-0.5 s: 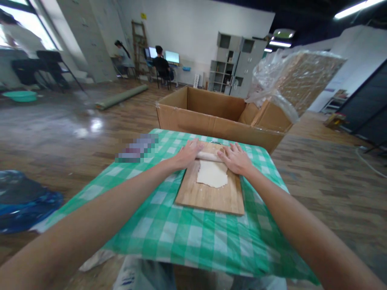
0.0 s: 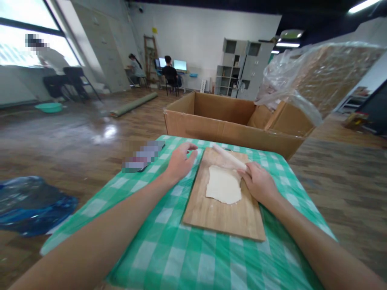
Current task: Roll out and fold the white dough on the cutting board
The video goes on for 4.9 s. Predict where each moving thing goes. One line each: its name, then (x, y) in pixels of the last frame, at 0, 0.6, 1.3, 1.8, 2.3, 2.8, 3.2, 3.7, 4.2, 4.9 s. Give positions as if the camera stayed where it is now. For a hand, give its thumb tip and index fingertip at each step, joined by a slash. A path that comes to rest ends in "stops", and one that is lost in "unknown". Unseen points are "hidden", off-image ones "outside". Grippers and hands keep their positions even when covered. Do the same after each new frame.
pale wooden rolling pin: (230, 159) (251, 165) (240, 164) (252, 167) (243, 158) (225, 179) (226, 176) (225, 171) (227, 180) (224, 170)
flat white dough: (224, 184) (225, 187) (227, 192) (230, 191) (222, 192) (225, 192) (225, 192) (225, 192) (229, 192) (222, 188)
left hand: (197, 151)/(198, 151) (222, 184)/(211, 170) (228, 177)/(224, 159) (225, 179)/(223, 168) (218, 177)/(221, 161) (220, 171)/(222, 163) (224, 176)/(219, 166) (226, 165)/(223, 156) (225, 187)/(217, 173) (218, 163)/(219, 160)
right hand: (241, 169)/(243, 169) (241, 174)/(241, 172) (236, 187)/(238, 180) (240, 178)/(249, 184) (247, 166)/(251, 179) (226, 187)/(229, 181) (236, 172)/(230, 164) (232, 163)/(229, 156) (237, 192)/(239, 171) (233, 165)/(232, 156)

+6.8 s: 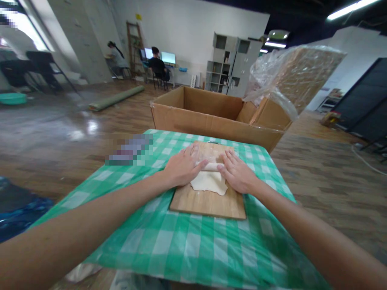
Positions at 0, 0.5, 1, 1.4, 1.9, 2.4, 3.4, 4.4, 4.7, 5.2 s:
pale wooden rolling pin: (211, 167) (209, 160) (209, 169) (209, 166) (208, 158) (209, 169) (209, 160) (212, 161) (211, 160) (208, 169)
left hand: (207, 160)/(198, 145) (203, 149)/(202, 145) (204, 176)/(195, 160) (206, 164)/(198, 153) (204, 147)/(200, 142) (207, 183)/(198, 160) unknown
right hand: (219, 168)/(222, 155) (216, 153)/(213, 148) (219, 187)/(222, 165) (214, 164)/(214, 156) unknown

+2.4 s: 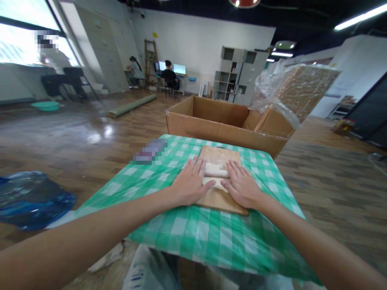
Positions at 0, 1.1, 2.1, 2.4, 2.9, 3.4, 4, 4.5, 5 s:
right hand: (222, 182)/(226, 164) (221, 156)/(221, 150) (226, 163)/(224, 159) (224, 160)/(222, 157) (227, 189)/(228, 169) (224, 161)/(218, 157) (224, 168)/(226, 158) (233, 179)/(231, 168) (222, 172)/(220, 163)

